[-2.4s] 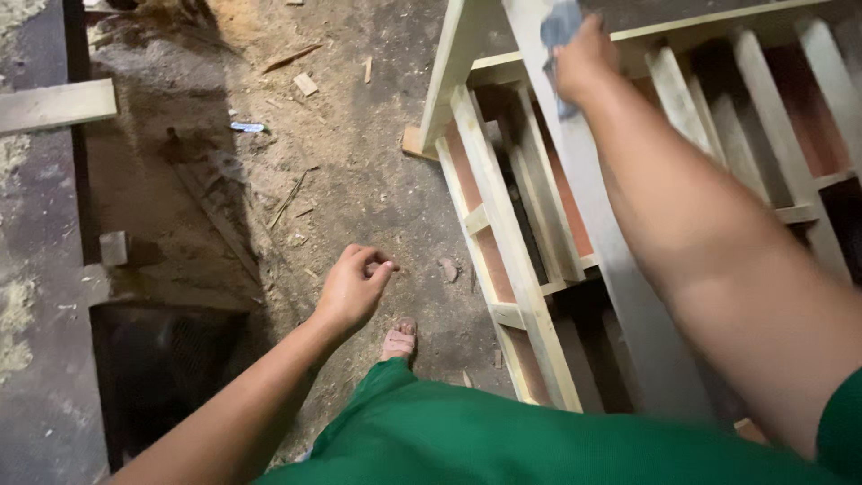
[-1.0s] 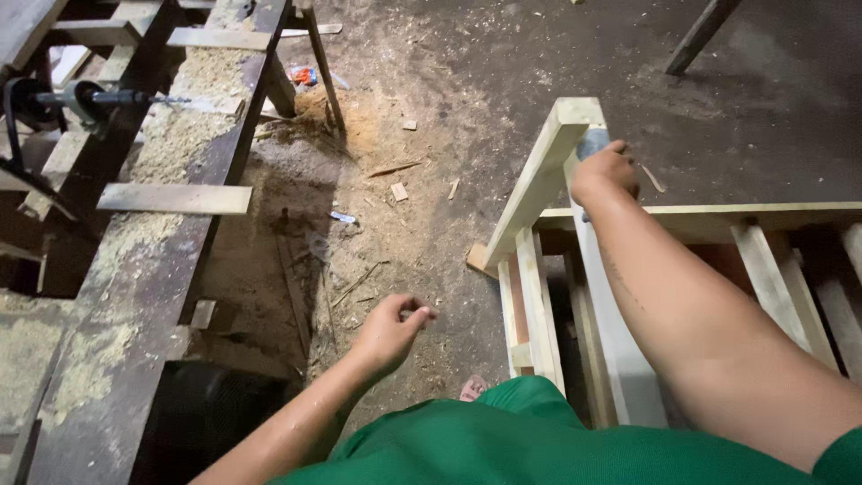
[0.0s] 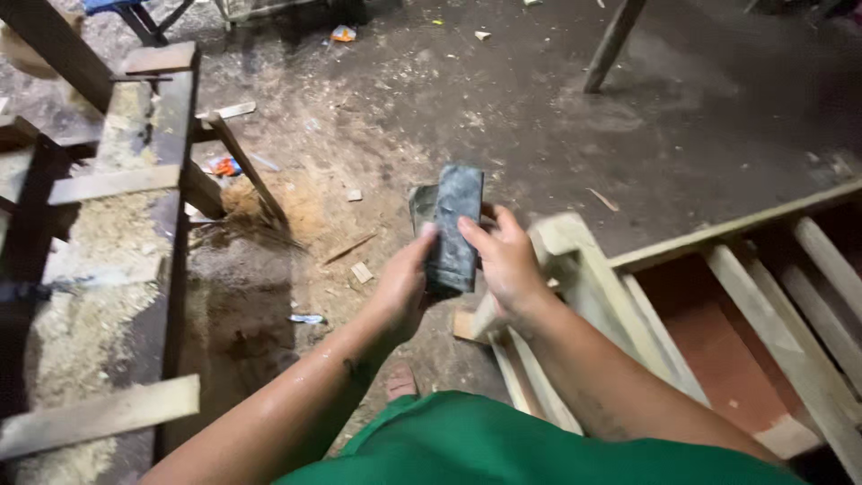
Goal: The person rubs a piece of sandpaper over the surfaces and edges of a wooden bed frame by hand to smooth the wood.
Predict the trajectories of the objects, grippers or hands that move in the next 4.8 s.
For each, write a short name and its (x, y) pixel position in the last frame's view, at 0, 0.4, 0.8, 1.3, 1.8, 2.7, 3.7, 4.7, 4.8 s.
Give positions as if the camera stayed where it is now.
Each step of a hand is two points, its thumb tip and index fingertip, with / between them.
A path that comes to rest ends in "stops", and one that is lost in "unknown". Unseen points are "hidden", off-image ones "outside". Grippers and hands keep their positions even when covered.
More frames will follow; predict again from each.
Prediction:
gray folded sandpaper: (451, 226) (423, 210) (431, 210) (428, 202) (442, 164) (439, 204) (452, 195) (451, 217) (457, 216)
left hand: (426, 226)/(455, 237) (404, 208)/(440, 212) (432, 234)/(430, 236) (399, 199)/(420, 207) (431, 195)/(426, 164) (447, 205)/(471, 212) (462, 204)/(486, 206) (459, 222)/(481, 229) (465, 218)/(489, 228)
right hand: (465, 218)/(463, 206) (445, 198)/(438, 194) (438, 218)/(443, 215) (473, 195)/(480, 168) (484, 161)/(502, 135) (459, 159)/(488, 140) (464, 161)/(495, 139) stops

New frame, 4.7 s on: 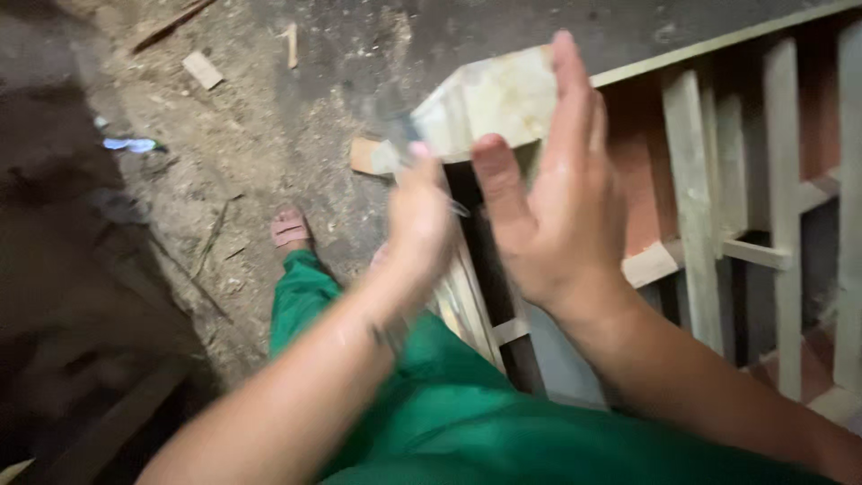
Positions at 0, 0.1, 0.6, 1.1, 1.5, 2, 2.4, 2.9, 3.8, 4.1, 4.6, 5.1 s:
gray folded sandpaper: (396, 132) (409, 141) (383, 116) (387, 129) (386, 126) (401, 103) (423, 76) (429, 75) (461, 71) (431, 95) (433, 105) (437, 88)
left hand: (411, 152)/(447, 159) (426, 159)/(463, 170) (400, 133)/(443, 141) (398, 123)/(435, 136) (400, 125)/(439, 137) (412, 101)/(437, 131) (422, 94)/(436, 123) (428, 94)/(446, 118) (460, 124)/(472, 112) (432, 99)/(447, 110) (441, 95)/(445, 117) (443, 93)/(450, 114)
right hand: (479, 153)/(571, 47) (478, 155)/(572, 48) (477, 161)/(577, 45) (477, 159)/(583, 42) (474, 156)/(580, 50) (492, 149)/(594, 48) (501, 145)/(596, 40) (504, 139)/(611, 35) (531, 155)/(628, 51) (533, 162)/(626, 56) (529, 159)/(621, 59) (541, 150)/(620, 51)

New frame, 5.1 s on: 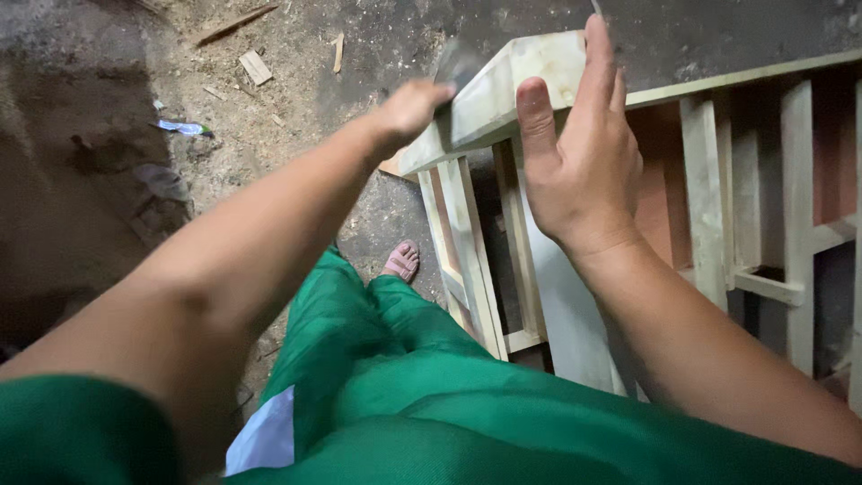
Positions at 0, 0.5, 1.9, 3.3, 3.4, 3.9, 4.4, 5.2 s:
gray folded sandpaper: (454, 74) (428, 107) (486, 99) (413, 117) (461, 59) outside outside (612, 142)
left hand: (459, 77)/(466, 100) (438, 93)/(444, 112) (474, 106)/(466, 134) (425, 85)/(411, 95) (450, 26)/(436, 43) outside outside (595, 39)/(526, 88)
right hand: (529, 96)/(608, 20) (526, 86)/(608, 12) (510, 103)/outside (510, 104)/(630, 26) (523, 103)/(628, 37) (754, 69)/(676, 77) outside (613, 141)/(589, 143)

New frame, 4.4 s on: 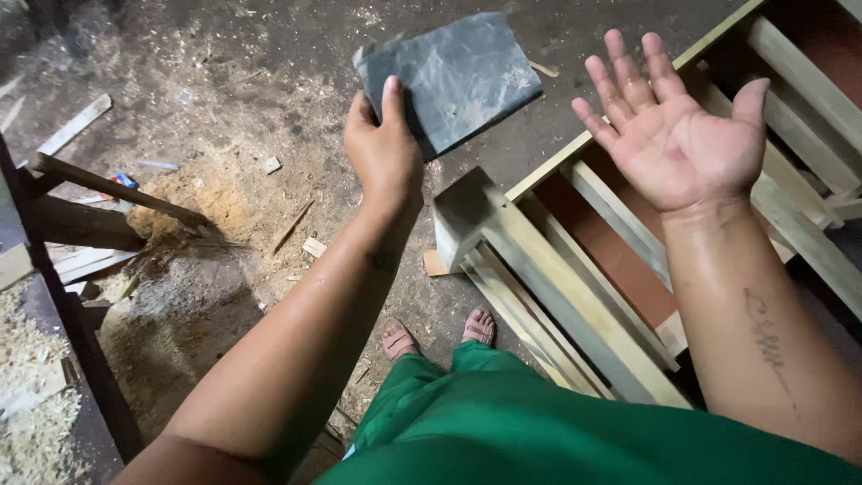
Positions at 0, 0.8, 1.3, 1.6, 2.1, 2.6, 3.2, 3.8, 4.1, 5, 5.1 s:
gray folded sandpaper: (451, 84) (539, 172) (485, 198) (471, 183) (474, 200) hidden hidden (464, 193) (465, 188) (470, 170) (456, 171)
left hand: (391, 81)/(403, 84) (463, 135)/(448, 179) (461, 125)/(452, 155) (458, 120)/(446, 152) (456, 117)/(445, 151) (451, 120)/(445, 148) (449, 119)/(448, 140) (448, 119)/(445, 136) (450, 121)/(443, 139) (453, 106)/(408, 88) (456, 109)/(410, 92)
right hand: (764, 75)/(646, 34) (535, 172)/(527, 181) (481, 194)/(460, 217) (482, 200)/(464, 214) (481, 208)/(468, 223) (469, 181)/(449, 196) (473, 193)/(452, 208) (470, 200)/(460, 228) (455, 194)/(442, 213) (483, 176)/(458, 203) (473, 179)/(456, 208)

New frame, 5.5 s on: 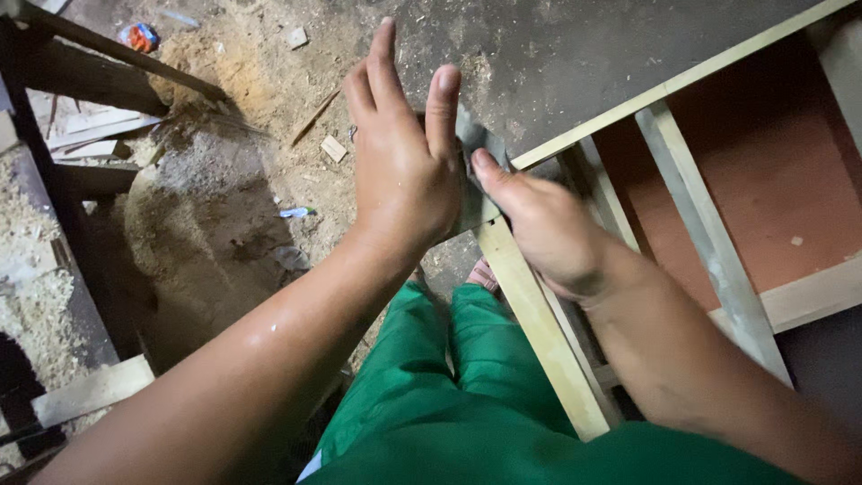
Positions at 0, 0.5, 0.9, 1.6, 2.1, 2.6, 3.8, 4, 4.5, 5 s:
gray folded sandpaper: (480, 148) hidden hidden hidden hidden hidden (487, 187) (538, 321) (478, 240) (435, 182)
left hand: (458, 85)/(390, 31) (451, 83)/(388, 32) (448, 82)/(386, 33) (427, 72)/(369, 29) (435, 70)/(382, 26) (444, 68)/(404, 27) (439, 47)/(433, 76) (429, 50)/(439, 98) (429, 63)/(443, 109) (406, 86)/(460, 153)
right hand: (487, 165)/(448, 197) (477, 173)/(453, 176) (468, 160)/(440, 165) (486, 147)/(465, 157) (488, 149)/(460, 153) (479, 173)/(458, 179) (500, 219)/(498, 185) (559, 371)/(576, 308) (487, 296)/(525, 263) (438, 226)/(507, 192)

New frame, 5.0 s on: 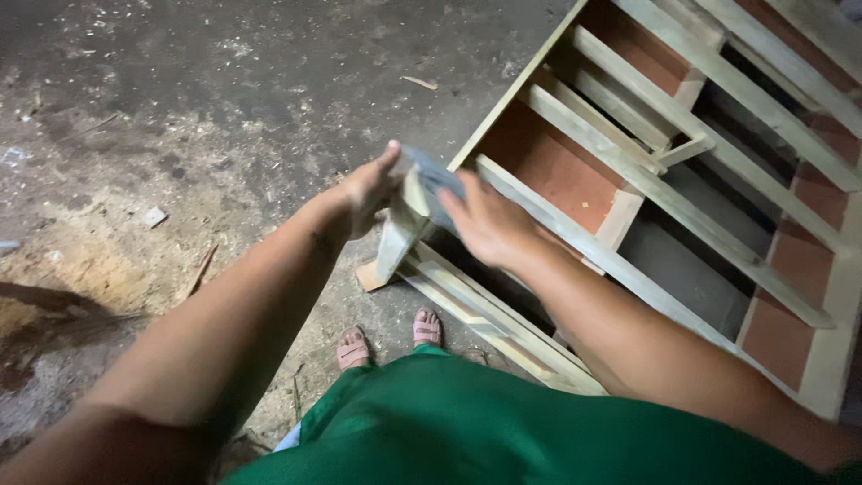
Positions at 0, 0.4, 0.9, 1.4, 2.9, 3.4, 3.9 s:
gray folded sandpaper: (431, 182) (414, 158) (418, 182) (405, 201) (400, 197) (394, 190) (391, 189)
left hand: (392, 142)/(423, 178) (402, 103)/(402, 100) (478, 215)/(466, 146) (461, 215)/(430, 145) (443, 214)/(436, 155) (437, 214)/(444, 161) (438, 216)/(443, 170)
right hand: (450, 197)/(468, 175) (399, 198)/(416, 127) (508, 177)/(504, 174) (488, 183)/(493, 209) stops

